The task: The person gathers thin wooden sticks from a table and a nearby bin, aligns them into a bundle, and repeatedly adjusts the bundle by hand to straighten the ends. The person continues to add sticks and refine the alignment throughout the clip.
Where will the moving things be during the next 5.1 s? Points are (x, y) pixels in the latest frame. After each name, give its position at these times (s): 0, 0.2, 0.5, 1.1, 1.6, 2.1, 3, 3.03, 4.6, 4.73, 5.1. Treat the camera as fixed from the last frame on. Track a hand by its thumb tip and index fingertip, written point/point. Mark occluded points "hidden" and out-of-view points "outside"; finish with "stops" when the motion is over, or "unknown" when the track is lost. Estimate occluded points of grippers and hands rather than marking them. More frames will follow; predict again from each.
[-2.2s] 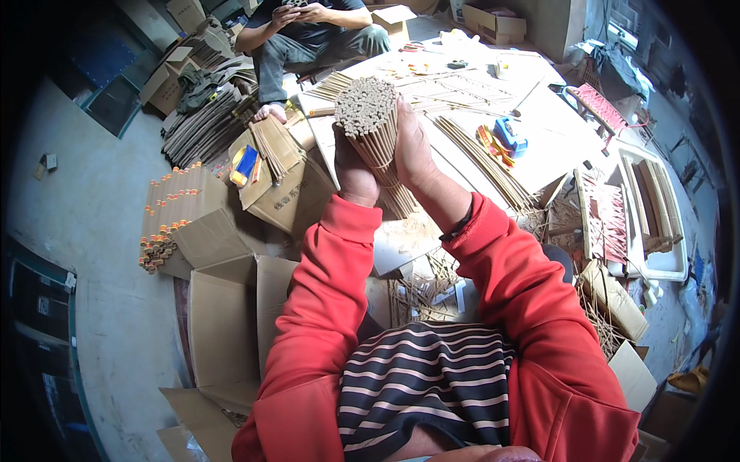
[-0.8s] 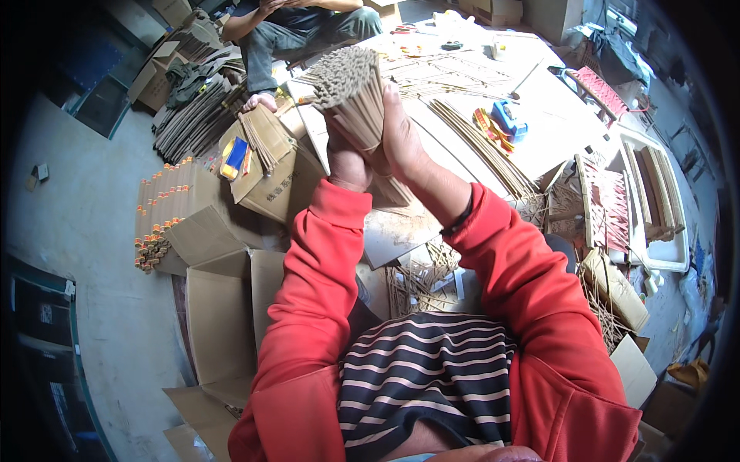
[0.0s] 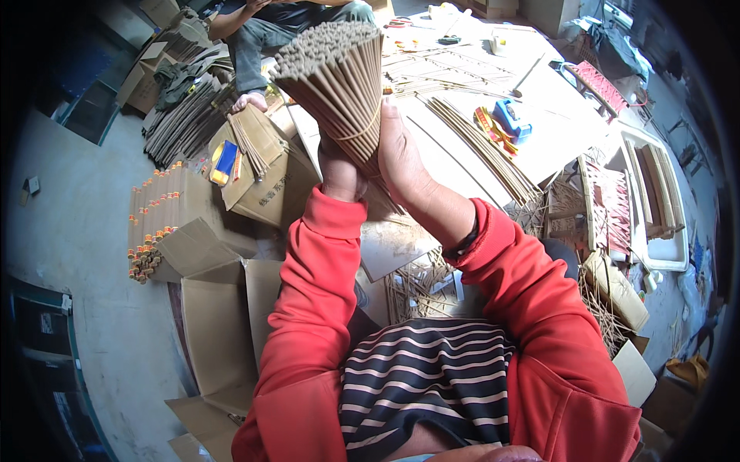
large bundle of thin wooden sticks: (353, 119) (355, 122) (366, 121) (314, 134) (263, 203) (258, 216) (241, 233) (239, 235) (243, 243) stops
thin yellow rubber band: (358, 132) (358, 132) (358, 132) (239, 193) (192, 225) (202, 246) (192, 269) (191, 270) (197, 278) (197, 278) (191, 276)
thin yellow rubber band: hidden hidden hidden hidden (235, 204) (226, 225) (209, 252) (208, 253) (213, 258) stops
left hand: (336, 111)/(343, 98) (313, 105)/(334, 82) (396, 140)/(355, 97) (358, 143)/(307, 110) (222, 218)/(230, 189) (219, 238)/(225, 215) (205, 259)/(206, 239) (204, 260)/(205, 240) (207, 266)/(210, 246) stops
right hand: (386, 104)/(361, 98) (394, 88)/(360, 88) (400, 96)/(371, 94) (339, 95)/(322, 82) (350, 85)/(335, 88) (502, 137)/(479, 140) (386, 168)/(385, 148) (383, 174)/(379, 154) (413, 287)/(388, 252) (400, 211)/(393, 179) (345, 223)/(337, 197)

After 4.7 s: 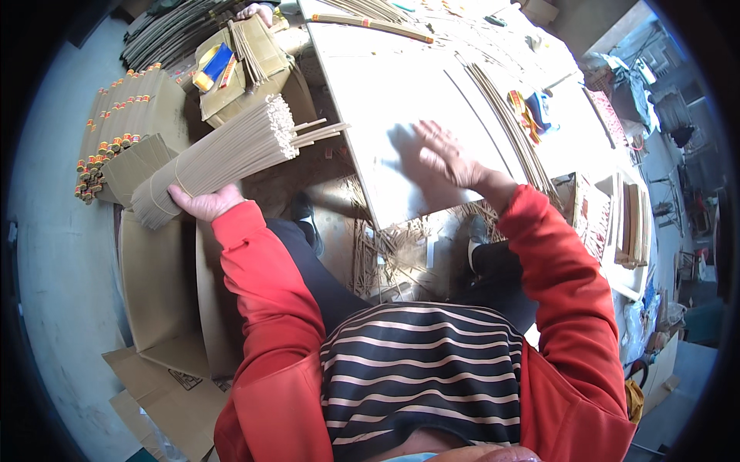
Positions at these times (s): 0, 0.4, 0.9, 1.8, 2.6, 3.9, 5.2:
large bundle of thin wooden sticks: (219, 159) (216, 162) (222, 170) (441, 72) (462, 77) (478, 83) (481, 78)
thin yellow rubber band: (154, 199) (147, 196) (153, 198) (443, 83) hidden hidden hidden
thin yellow rubber band: (178, 173) (174, 175) (192, 174) hidden (464, 121) (476, 118) (479, 115)
left hand: (169, 186)/(174, 162) (166, 189)/(173, 164) (178, 190)/(188, 162) (476, 112)/(423, 29) (511, 79)/outside (511, 44)/outside (508, 43)/outside
right hand: (419, 162)/(416, 128) (347, 160)/(341, 130) (398, 238)/(378, 204) (483, 67)/(433, 57) (533, 23)/(470, 1) (548, 20)/outside (520, 39)/(495, 9)

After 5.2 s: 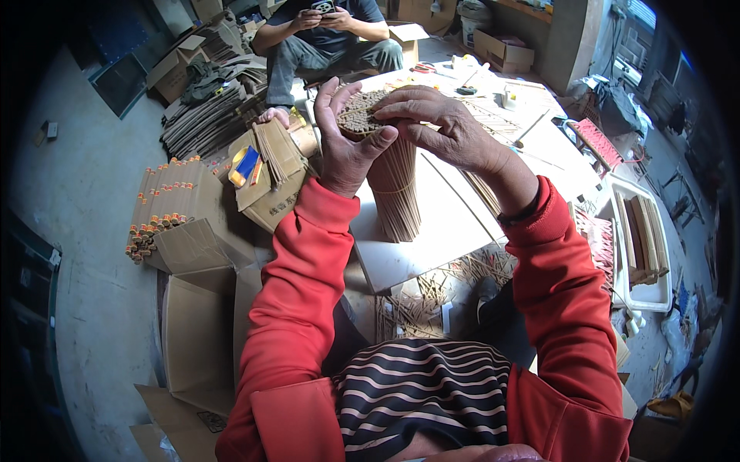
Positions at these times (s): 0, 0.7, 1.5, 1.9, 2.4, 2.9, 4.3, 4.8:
large bundle of thin wooden sticks: (390, 165) (389, 167) (386, 163) (387, 164) (389, 161) (382, 142) (472, 184) (471, 179)
thin yellow rubber band: hidden hidden (396, 190) (396, 184) (397, 177) hidden (454, 158) (428, 133)
left hand: (395, 136)/(336, 82) (403, 158)/(348, 100) (405, 160)/(358, 106) (413, 205)/(380, 163) (409, 163)/(355, 109) (391, 143)/(374, 118) (444, 166)/(440, 165) (418, 142)/(417, 138)
right hand: (405, 128)/(385, 114) (384, 121)/(387, 111) (433, 120)/(429, 119) (421, 173)/(403, 167) (448, 101)/(409, 96) (412, 114)/(387, 110) (460, 220)/(472, 185) (470, 219)/(471, 187)

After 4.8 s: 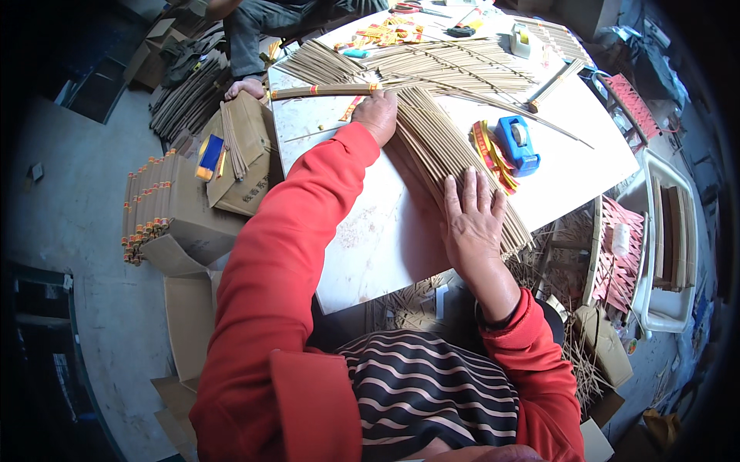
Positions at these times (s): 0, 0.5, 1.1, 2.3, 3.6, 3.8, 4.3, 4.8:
large bundle of thin wooden sticks: (453, 165) (454, 163) (453, 163) (463, 172) (436, 181) (434, 179) (424, 176) (443, 173)
thin yellow rubber band: (401, 96) (391, 81) hidden hidden hidden hidden hidden hidden
left hand: (387, 109)/(387, 103) (382, 90)/(381, 85) (391, 95)/(395, 92) (445, 164)/(454, 166) (417, 154)/(438, 157) (413, 154)/(437, 155) (412, 162)/(425, 152) (438, 163)/(430, 162)
right hand: (451, 220)/(453, 178) (460, 217)/(459, 177) (452, 230)/(462, 178) (474, 175)/(493, 167) (429, 173)/(450, 176) (432, 169)/(448, 172) (422, 188)/(453, 159) (450, 151)/(452, 136)

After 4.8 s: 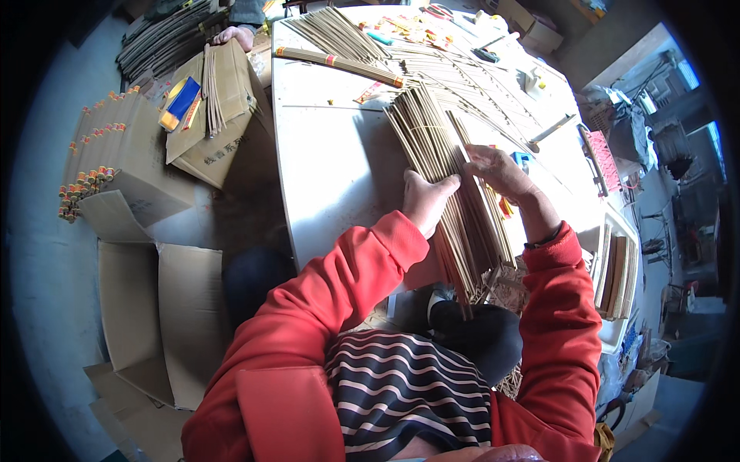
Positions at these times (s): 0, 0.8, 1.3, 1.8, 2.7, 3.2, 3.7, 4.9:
large bundle of thin wooden sticks: (449, 185) (453, 186) (453, 189) (447, 183) (452, 184) (438, 173) (444, 174) (446, 170)
thin yellow rubber band: (424, 128) (422, 87) hidden hidden hidden hidden hidden hidden
left hand: (450, 175)/(438, 170) (459, 192)/(428, 167) (458, 195)/(419, 165) (456, 195)/(423, 167) (452, 191)/(419, 164) (416, 180)/(406, 173) (422, 179)/(419, 172) (405, 177)/(404, 174)
right hand: (464, 167)/(462, 151) (439, 81)/(443, 78) (433, 63)/(437, 63) (446, 44)/(443, 45) (474, 83)/(472, 86) (453, 240)/(465, 212) (447, 233)/(447, 223) (448, 220)/(445, 211)

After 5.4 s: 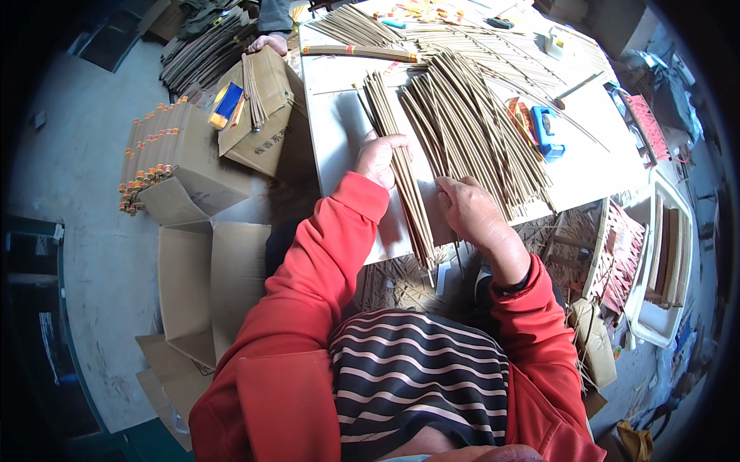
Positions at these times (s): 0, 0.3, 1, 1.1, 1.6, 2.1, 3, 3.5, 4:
small handful of thin wooden sticks: (399, 167) (368, 120) (349, 112) (347, 112) (316, 126) (283, 177) (307, 222) (319, 199) (340, 225)
left hand: (407, 137)/(402, 130) (388, 117)/(376, 94) (369, 125)/(343, 96) (362, 125)/(336, 97) (327, 131)/(309, 109) (274, 157)/(262, 136) (283, 182)/(283, 179) (313, 184)/(317, 176) (321, 177)/(340, 168)
right hand: (444, 195)/(442, 189) (422, 203)/(422, 163) (348, 180)/(361, 150) (344, 181)/(356, 152) (335, 195)/(347, 171) (352, 250)/(362, 229) (352, 291)/(360, 279) (355, 276)/(365, 272) (354, 289)/(355, 272)

